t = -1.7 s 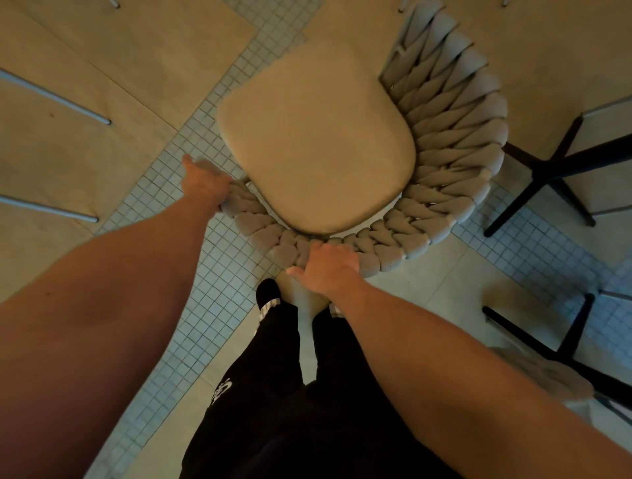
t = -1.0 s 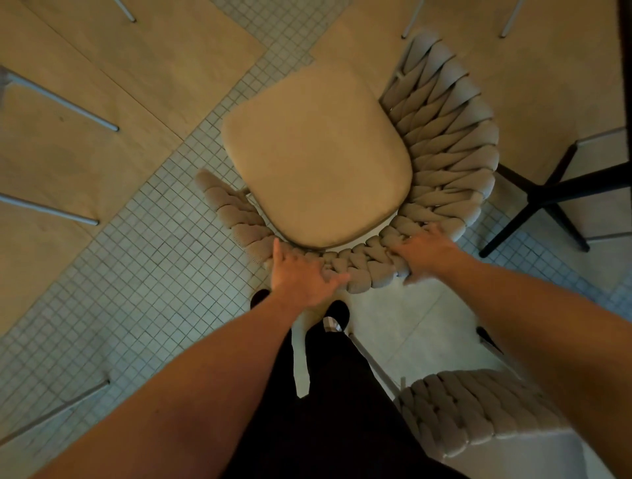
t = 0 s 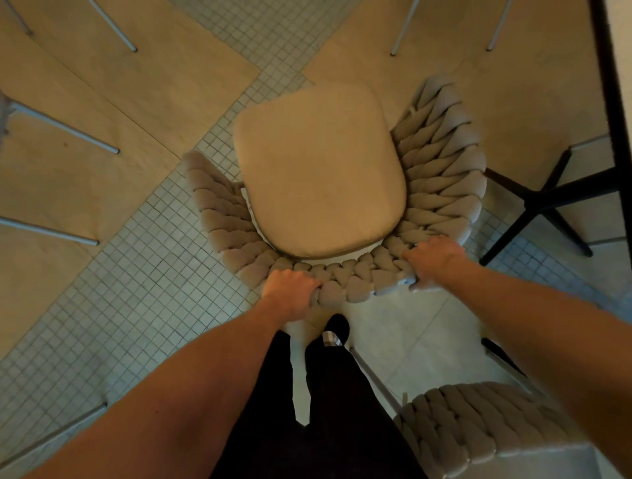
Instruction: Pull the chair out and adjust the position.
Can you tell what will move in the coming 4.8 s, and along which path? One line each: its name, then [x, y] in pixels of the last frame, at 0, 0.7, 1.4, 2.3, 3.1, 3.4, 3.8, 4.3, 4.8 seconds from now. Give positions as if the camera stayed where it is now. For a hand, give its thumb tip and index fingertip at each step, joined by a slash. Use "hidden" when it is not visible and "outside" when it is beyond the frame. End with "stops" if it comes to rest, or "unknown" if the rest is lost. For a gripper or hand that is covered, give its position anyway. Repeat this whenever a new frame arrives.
grey woven-back chair with beige seat: [331, 193] [339, 195] [335, 192] [343, 196] [342, 190] [337, 188] [339, 188] [332, 183] [318, 172]
left hand: [309, 297]/[319, 284] [224, 224]/[241, 214] [221, 209]/[219, 212] [292, 276]/[279, 271] [249, 215]/[243, 208] [243, 192]/[212, 178] [250, 190]/[253, 163] [254, 174]/[265, 150] [251, 163]/[276, 146]
right hand: [406, 289]/[408, 261] [279, 300]/[310, 291] [322, 323]/[324, 280] [433, 291]/[438, 263] [347, 321]/[367, 292] [336, 317]/[365, 284] [316, 294]/[355, 270] [274, 257]/[321, 249] [227, 222]/[282, 238]

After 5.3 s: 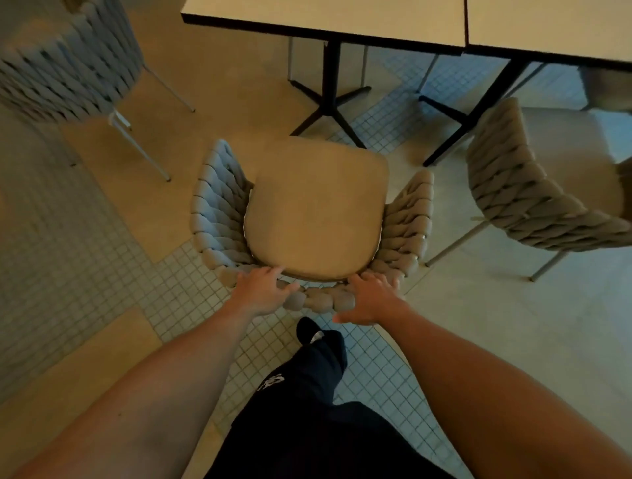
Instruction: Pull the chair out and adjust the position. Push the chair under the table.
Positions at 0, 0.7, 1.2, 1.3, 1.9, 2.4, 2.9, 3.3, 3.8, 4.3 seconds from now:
grey woven-back chair with beige seat: [314, 225] [318, 231] [324, 221] [327, 215] [325, 182] [330, 184] [341, 163] stops
left hand: [298, 280]/[282, 264] [264, 306]/[269, 283] [260, 259]/[264, 265] [261, 249]/[265, 256] [281, 191]/[283, 188] [290, 194]/[291, 193] [291, 173]/[287, 175] [274, 165]/[264, 159] [213, 174]/[197, 165] [113, 171]/[97, 166]
right hand: [333, 319]/[350, 282] [339, 322]/[343, 289] [351, 284]/[351, 264] [354, 274]/[354, 255] [365, 208]/[365, 195] [368, 211]/[367, 193] [340, 189]/[348, 172] [320, 169]/[324, 150] [264, 167]/[275, 154] [162, 150]/[173, 133]

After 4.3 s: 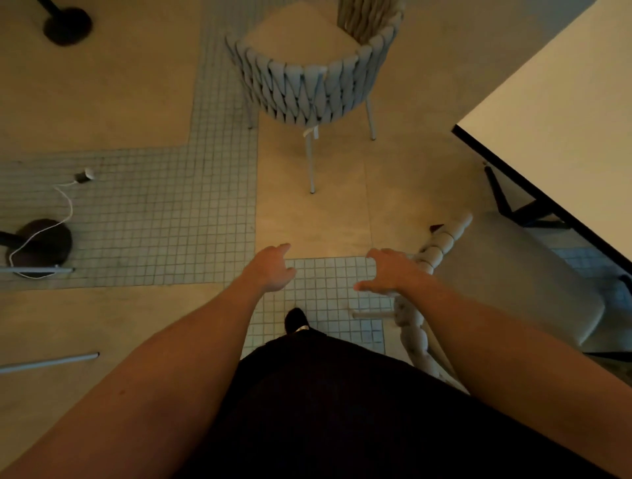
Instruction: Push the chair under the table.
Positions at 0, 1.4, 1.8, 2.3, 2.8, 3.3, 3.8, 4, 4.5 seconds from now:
grey woven-back chair with white tag: [311, 59] [311, 59] [311, 59] [315, 63] [314, 57] [323, 46] [322, 31] [321, 27] [320, 23]
left hand: [296, 267]/[284, 242] [280, 62]/[256, 70] [279, 53]/[256, 71] [296, 70]/[282, 88] [273, 64]/[261, 69] [254, 14]/[240, 16] outside outside [275, 21]/[257, 33]
right hand: [353, 286]/[368, 255] [330, 81]/[343, 68] [337, 60]/[342, 44] [385, 57]/[368, 53] [357, 66]/[354, 66] [312, 66]/[317, 67] [264, 42]/[285, 55] [264, 43]/[283, 51] [330, 66]/[328, 61]

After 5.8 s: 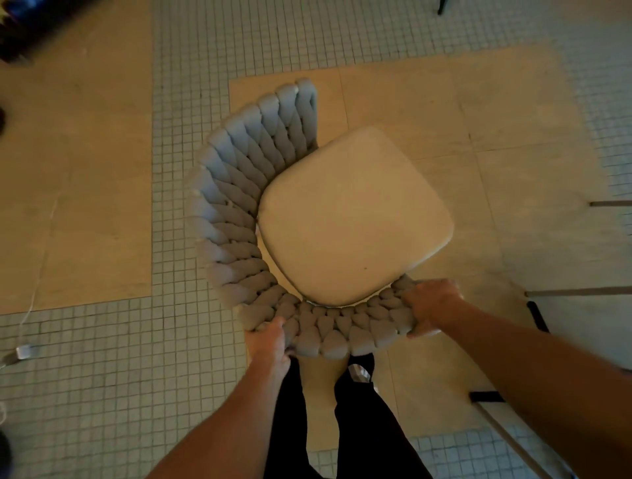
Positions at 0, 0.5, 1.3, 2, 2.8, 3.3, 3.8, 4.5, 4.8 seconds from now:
grey woven-back chair with white tag: [328, 225] [330, 213] [336, 199] [340, 199] [340, 199] [340, 199] [340, 199] [340, 199] [331, 189]
left hand: [285, 317]/[273, 312] [227, 241]/[215, 228] [223, 178]/[208, 150] [206, 189]/[207, 162] [104, 109]/[124, 91] [150, 64]/[173, 51] [210, 45]/[237, 41] [253, 55]/[298, 57] [257, 77]/[291, 96]
right hand: [403, 338]/[412, 308] [305, 338]/[335, 314] [258, 294]/[294, 281] [226, 249]/[271, 232] [119, 149]/[203, 170] [174, 128]/[231, 148] [204, 103]/[252, 143] [213, 94]/[240, 142] [218, 116]/[243, 153]

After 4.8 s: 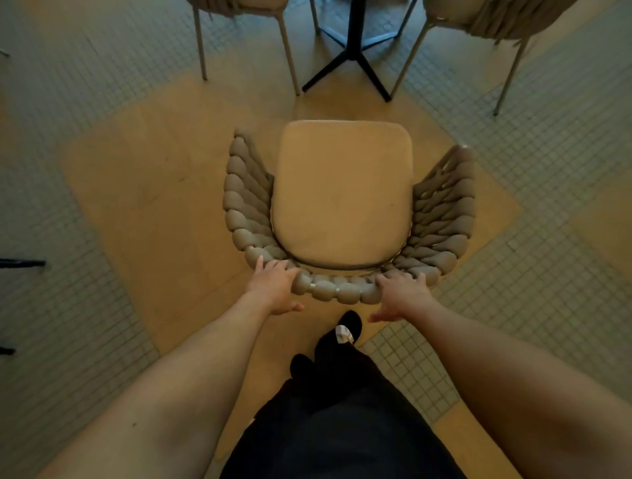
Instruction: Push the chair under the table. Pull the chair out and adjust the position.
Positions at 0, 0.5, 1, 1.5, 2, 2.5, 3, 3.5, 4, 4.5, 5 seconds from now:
grey woven-back chair with white tag: [346, 212] [345, 210] [349, 174] [344, 124] [341, 93] [342, 90] [345, 75] stops
left hand: [305, 305]/[300, 269] [300, 289]/[300, 279] [307, 230]/[307, 224] [299, 148]/[299, 143] [291, 102]/[292, 99] [290, 89]/[297, 90] [308, 78]/[298, 73] [284, 56]/[271, 52] [239, 60]/[220, 58] [155, 56]/[142, 56] [109, 28]/[101, 26]
right hand: [367, 317]/[378, 282] [370, 307]/[370, 284] [374, 247]/[373, 227] [360, 168]/[362, 155] [348, 119]/[354, 110] [350, 109]/[355, 102] [338, 86]/[351, 87] [322, 64]/[329, 56] [280, 58]/[284, 49] [186, 40]/[199, 32] [143, 16]/[161, 10]

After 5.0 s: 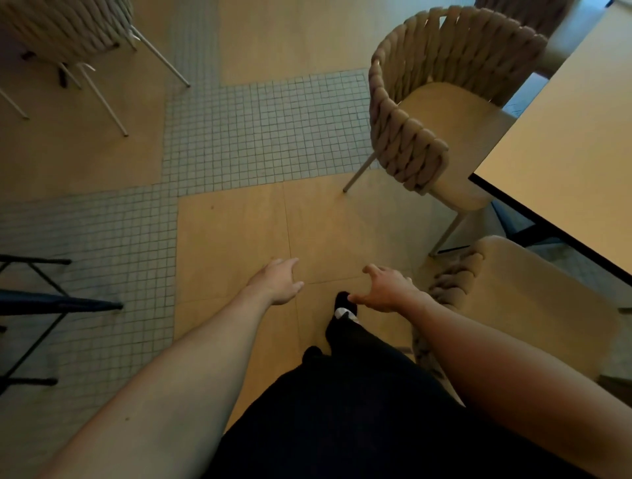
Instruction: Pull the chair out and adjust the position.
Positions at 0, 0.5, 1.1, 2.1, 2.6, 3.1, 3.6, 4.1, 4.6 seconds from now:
grey woven-back chair with wrinkled seat: [449, 114] [449, 114] [449, 114] [449, 114] [449, 114] [449, 114] [429, 103] [432, 107] [438, 125]
left hand: [303, 280]/[294, 256] [308, 194]/[299, 175] [300, 108]/[299, 95] [354, 10]/[363, 2] outside [402, 14]/[426, 23] [406, 21]/[406, 29] [410, 27]/[411, 35] [418, 41]/[420, 49]
right hand: [348, 295]/[364, 268] [353, 208]/[370, 192] [332, 128]/[352, 122] [360, 38]/[386, 50] [380, 24]/[401, 47] [384, 29]/[390, 59] [374, 39]/[379, 58] [380, 43]/[383, 60] [385, 61]/[390, 79]

